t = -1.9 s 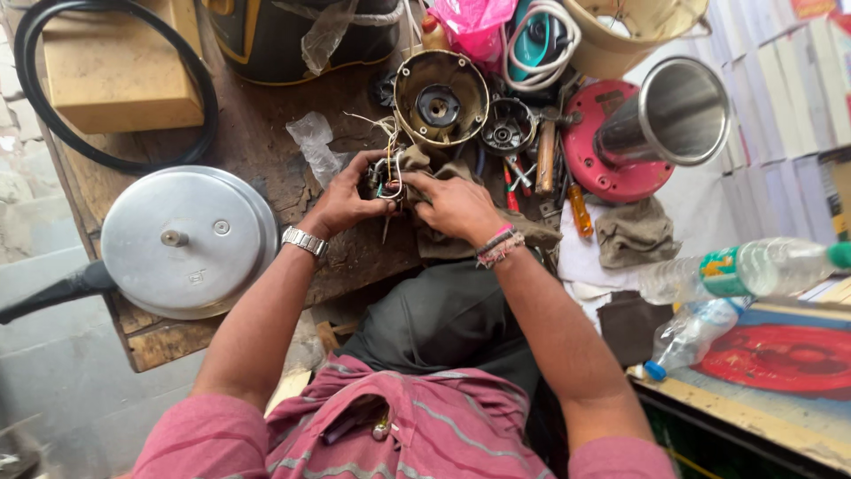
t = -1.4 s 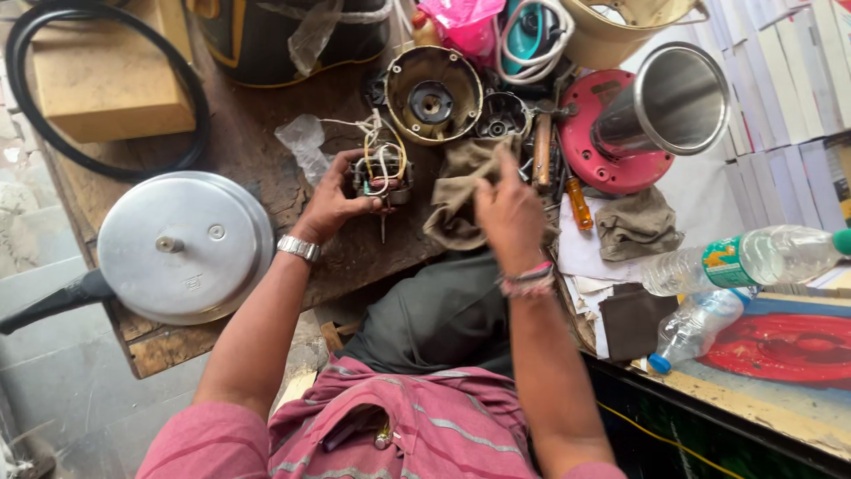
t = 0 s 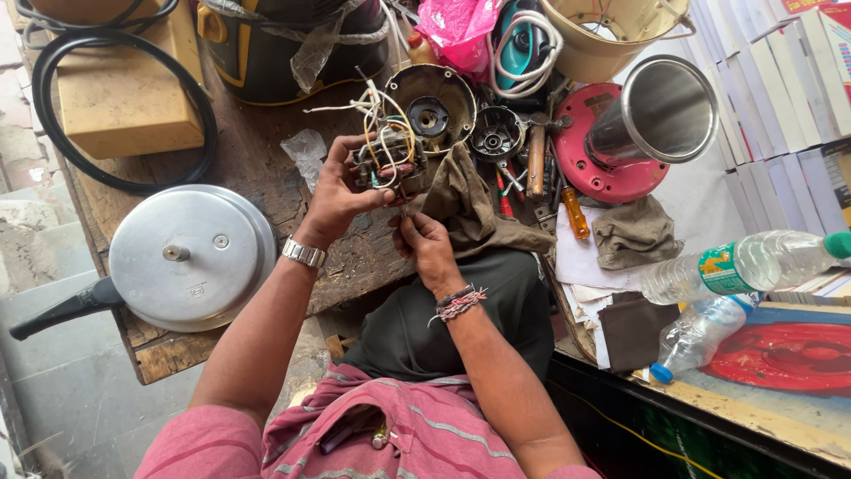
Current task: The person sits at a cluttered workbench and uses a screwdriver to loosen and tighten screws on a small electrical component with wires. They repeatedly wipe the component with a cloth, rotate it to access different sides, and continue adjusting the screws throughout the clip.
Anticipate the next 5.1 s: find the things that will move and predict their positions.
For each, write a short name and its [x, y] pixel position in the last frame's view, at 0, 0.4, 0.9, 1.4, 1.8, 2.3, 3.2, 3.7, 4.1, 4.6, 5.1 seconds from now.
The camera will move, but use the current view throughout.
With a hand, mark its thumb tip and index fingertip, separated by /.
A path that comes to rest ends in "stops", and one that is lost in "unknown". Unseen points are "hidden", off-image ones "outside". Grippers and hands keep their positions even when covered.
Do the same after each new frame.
small electric motor with wires and shaft: [388, 162] [381, 174] [376, 182] [397, 175] [411, 174] [405, 172] [404, 171] [365, 176] [381, 166] [369, 181] [375, 160]
left hand: [392, 196]/[374, 137] [390, 202]/[368, 157] [372, 206]/[353, 161] [405, 211]/[384, 156] [413, 212]/[398, 148] [413, 208]/[394, 147] [418, 201]/[396, 144] [381, 180]/[352, 160] [388, 186]/[366, 147] [379, 204]/[367, 159] [396, 169]/[373, 139]
right hand: [403, 218]/[391, 223] [404, 219]/[410, 206] [406, 222]/[391, 239] [416, 218]/[403, 222] [432, 218]/[413, 217] [419, 212]/[407, 214] [435, 208]/[419, 218] [396, 225]/[394, 213] [395, 224]/[393, 213] [442, 207]/[484, 177] [405, 216]/[411, 207]

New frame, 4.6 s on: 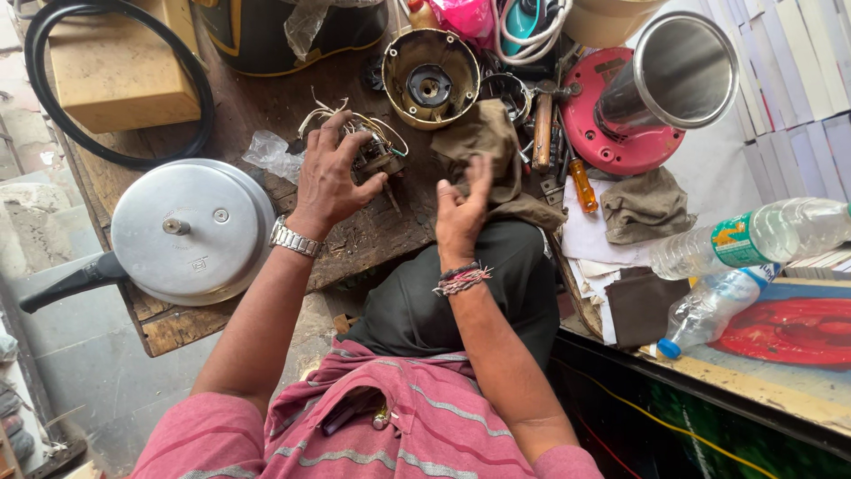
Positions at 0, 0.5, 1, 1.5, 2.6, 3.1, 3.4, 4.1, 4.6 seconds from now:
small electric motor with wires and shaft: [368, 156] [375, 135] [366, 137] stops
left hand: [379, 180]/[366, 133] [396, 144]/[372, 113] [379, 136]/[347, 115] [379, 139]/[345, 121] [369, 133]/[340, 116] stops
right hand: [443, 183]/[486, 152] [406, 192]/[412, 184] [401, 174]/[415, 182] [409, 157]/[410, 180] [387, 168]/[404, 191] [386, 172]/[404, 188] [390, 170]/[403, 191] stops

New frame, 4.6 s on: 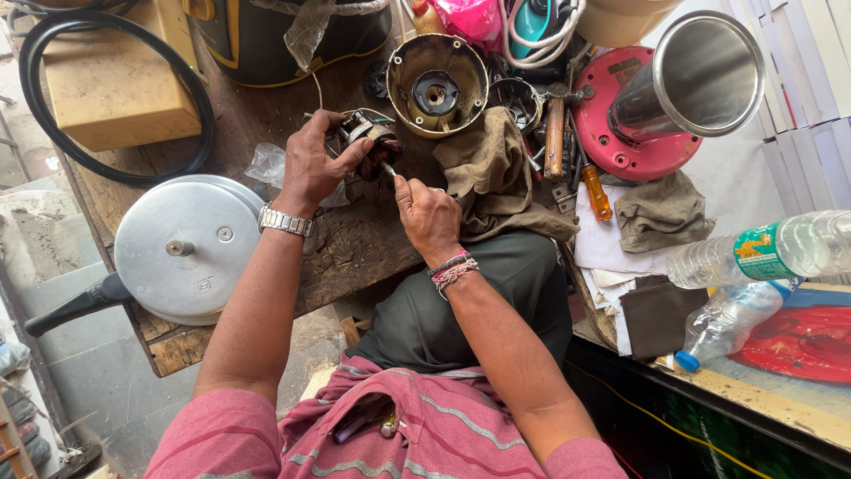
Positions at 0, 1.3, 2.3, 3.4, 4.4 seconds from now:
small electric motor with wires and shaft: [366, 144] [376, 157] stops
left hand: [373, 141]/[344, 122] [392, 180]/[358, 145] stops
right hand: [397, 178]/[409, 201] [410, 195]/[421, 198] [411, 197]/[424, 201] [404, 195]/[419, 199] [404, 197]/[420, 202]

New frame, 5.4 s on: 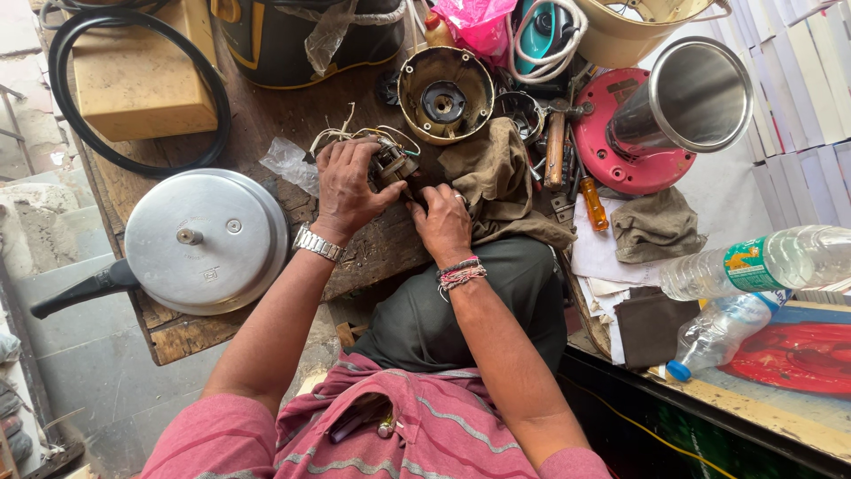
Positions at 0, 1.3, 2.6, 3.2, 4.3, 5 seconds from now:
small electric motor with wires and shaft: [387, 164] [389, 170] [378, 174] stops
large olive-brown wiping cloth: [496, 184] [496, 184] [466, 199] [459, 200] [461, 199] [473, 196]
left hand: [401, 184]/[378, 148] [406, 191]/[377, 153] [394, 191]/[380, 157] [398, 205]/[384, 166] [397, 204]/[380, 165] [394, 206]/[378, 173]
right hand: [411, 203]/[424, 198] [414, 190]/[420, 183] [401, 203]/[383, 190] [396, 163]/[378, 139] [387, 154]/[384, 153] [368, 150]/[380, 151]

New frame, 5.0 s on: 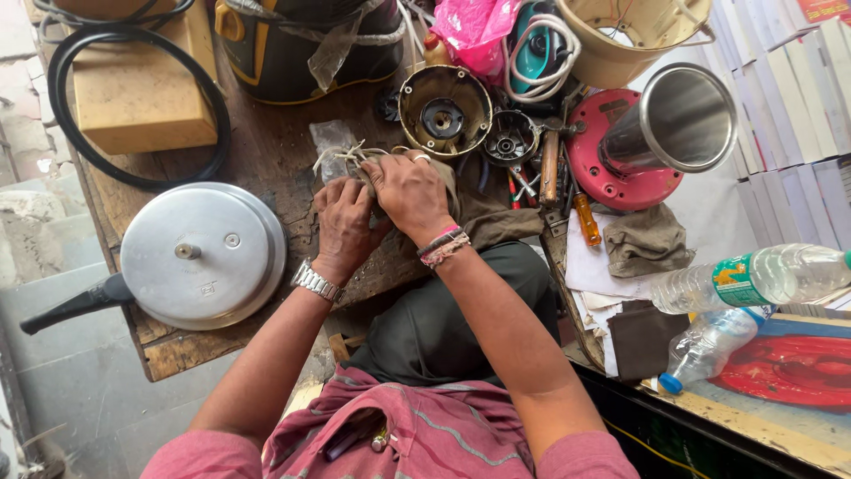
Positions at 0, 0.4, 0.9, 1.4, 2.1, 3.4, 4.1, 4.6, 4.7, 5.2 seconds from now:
small electric motor with wires and shaft: [372, 192] [374, 191] [375, 194] [387, 201] [378, 206] [385, 197] [385, 182] [393, 176] [390, 174] [382, 169]
large olive-brown wiping cloth: [468, 210] [472, 210] [471, 208] [474, 207] [466, 209] [495, 218] [666, 259] [633, 271] stops
left hand: [390, 219]/[374, 187] [391, 219]/[377, 191] [391, 222]/[378, 187] [393, 231]/[378, 188] [388, 235]/[376, 205] [391, 223]/[378, 184] [388, 207]/[371, 165] [404, 190]/[378, 155] [404, 191]/[375, 157] [391, 174]/[357, 152]
right hand: [365, 164]/[377, 166] [373, 179]/[375, 174] [376, 176]/[371, 165] [492, 166]/[507, 160] [360, 179]/[362, 156] [454, 241]/[464, 202] [663, 282]/[677, 259] [406, 209]/[424, 186] [408, 206]/[421, 190] [411, 204]/[421, 203]

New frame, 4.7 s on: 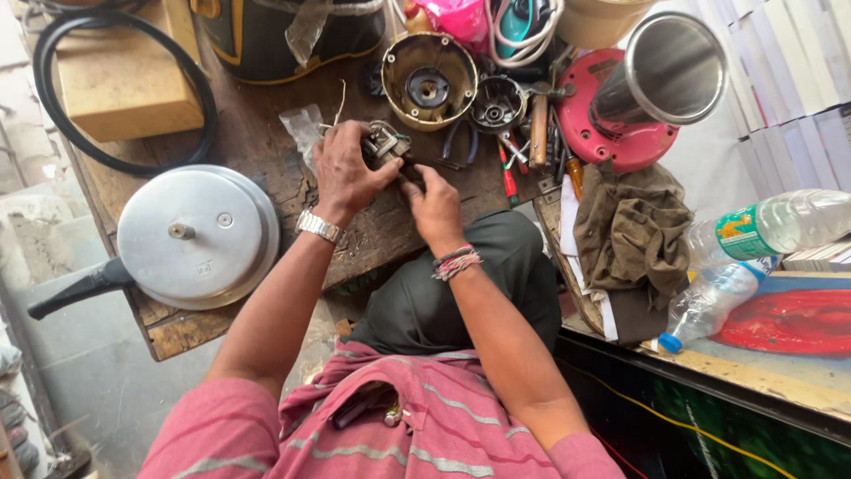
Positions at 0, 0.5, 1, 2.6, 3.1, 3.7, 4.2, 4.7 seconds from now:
small electric motor with wires and shaft: [383, 149] [374, 145] [374, 148] [376, 169] [379, 169] [380, 172] [387, 165] [380, 159]
left hand: [397, 165]/[367, 132] [384, 148]/[348, 128] [387, 157]/[352, 133] [381, 198]/[370, 146] [384, 201]/[378, 141] [386, 202]/[380, 155] [392, 195]/[391, 151] [386, 189]/[376, 143]
right hand: [403, 181]/[415, 165] [406, 178]/[416, 178] [407, 181]/[414, 198] unknown

